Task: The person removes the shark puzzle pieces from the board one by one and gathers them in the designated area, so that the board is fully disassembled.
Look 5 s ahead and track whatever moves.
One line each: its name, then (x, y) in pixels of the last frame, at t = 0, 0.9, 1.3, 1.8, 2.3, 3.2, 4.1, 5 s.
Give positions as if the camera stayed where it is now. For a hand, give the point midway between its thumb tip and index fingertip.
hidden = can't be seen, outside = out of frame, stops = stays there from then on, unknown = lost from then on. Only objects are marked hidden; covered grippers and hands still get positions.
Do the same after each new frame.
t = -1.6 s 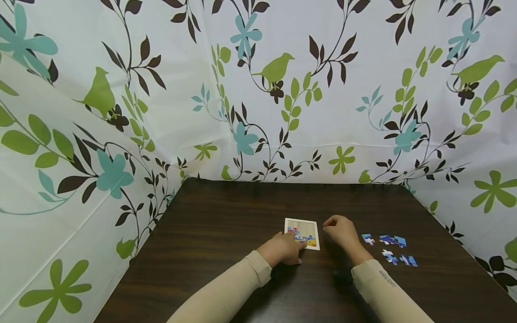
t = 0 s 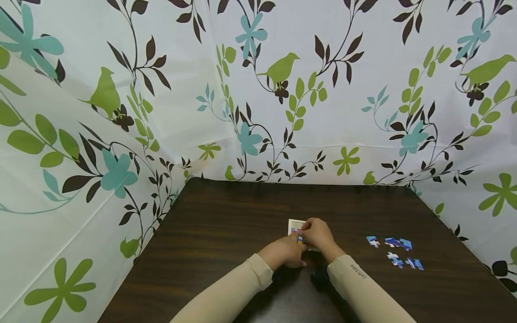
pink and blue puzzle piece: (296, 231) (296, 232) (298, 227) (312, 226) (321, 229) (337, 232) (348, 236) (372, 241)
right hand: (301, 235) (299, 233) (300, 229) (314, 227) (323, 229) (340, 233) (352, 237) (378, 241)

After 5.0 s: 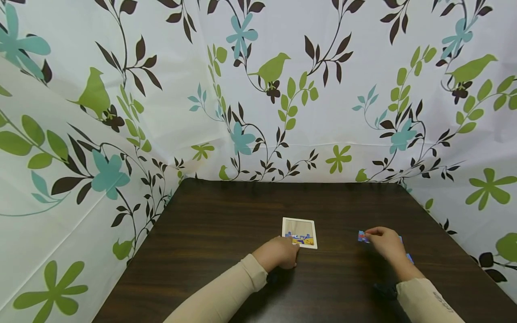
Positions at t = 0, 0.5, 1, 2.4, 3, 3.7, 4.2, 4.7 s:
pink and blue puzzle piece: (364, 237) (367, 244) (367, 251) stops
right hand: (369, 237) (373, 244) (372, 251) (353, 233) (345, 231) (336, 230) (327, 230) (314, 230)

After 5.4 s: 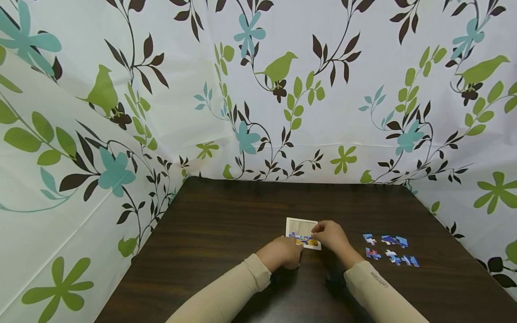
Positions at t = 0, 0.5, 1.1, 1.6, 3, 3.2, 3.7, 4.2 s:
orange-yellow and blue corner puzzle piece: (313, 240) (312, 241) (312, 239) (313, 240) (342, 241) (347, 242) (355, 247) (365, 248)
right hand: (312, 239) (312, 244) (311, 243) (312, 245) (344, 238) (349, 239) (358, 244) (367, 246)

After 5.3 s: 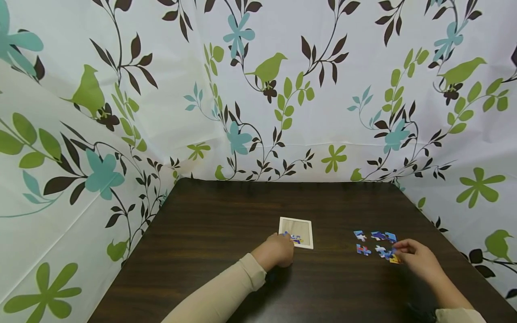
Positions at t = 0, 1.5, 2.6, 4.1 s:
orange-yellow and blue corner puzzle piece: (395, 257) (410, 273) hidden (410, 275)
right hand: (398, 252) (407, 264) (361, 234) (322, 230)

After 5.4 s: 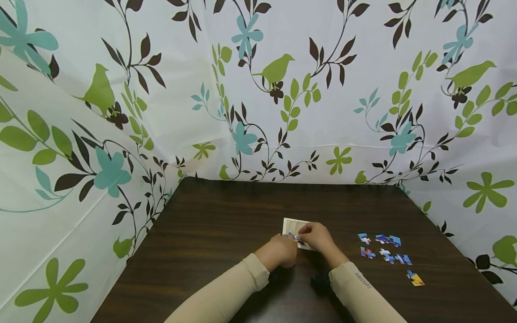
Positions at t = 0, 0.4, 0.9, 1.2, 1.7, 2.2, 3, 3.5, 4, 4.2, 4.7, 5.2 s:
blue, white and yellow edge puzzle piece: (300, 240) (299, 240) (299, 239) (298, 240) (298, 240) (311, 233) (335, 233) (353, 237) (372, 245) (380, 248) (393, 261) (395, 272)
right hand: (300, 239) (299, 243) (301, 245) (301, 245) (303, 244) (316, 236) (341, 235) (360, 239) (380, 245) (389, 248) (400, 260) (401, 271)

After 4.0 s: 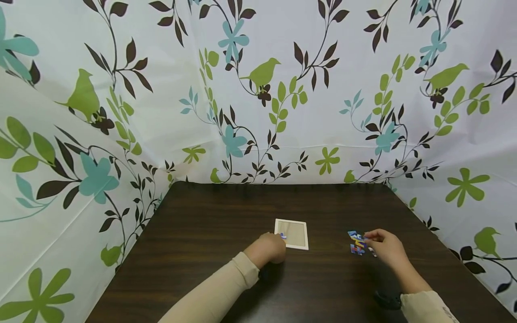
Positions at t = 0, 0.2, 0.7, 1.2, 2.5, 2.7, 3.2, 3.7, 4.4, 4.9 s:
blue, white and yellow edge puzzle piece: (359, 241) (368, 244) (380, 256) (383, 266) stops
right hand: (368, 241) (377, 244) (388, 255) (389, 266) (386, 267) (381, 256) (359, 240) (343, 229) (321, 222) (303, 224)

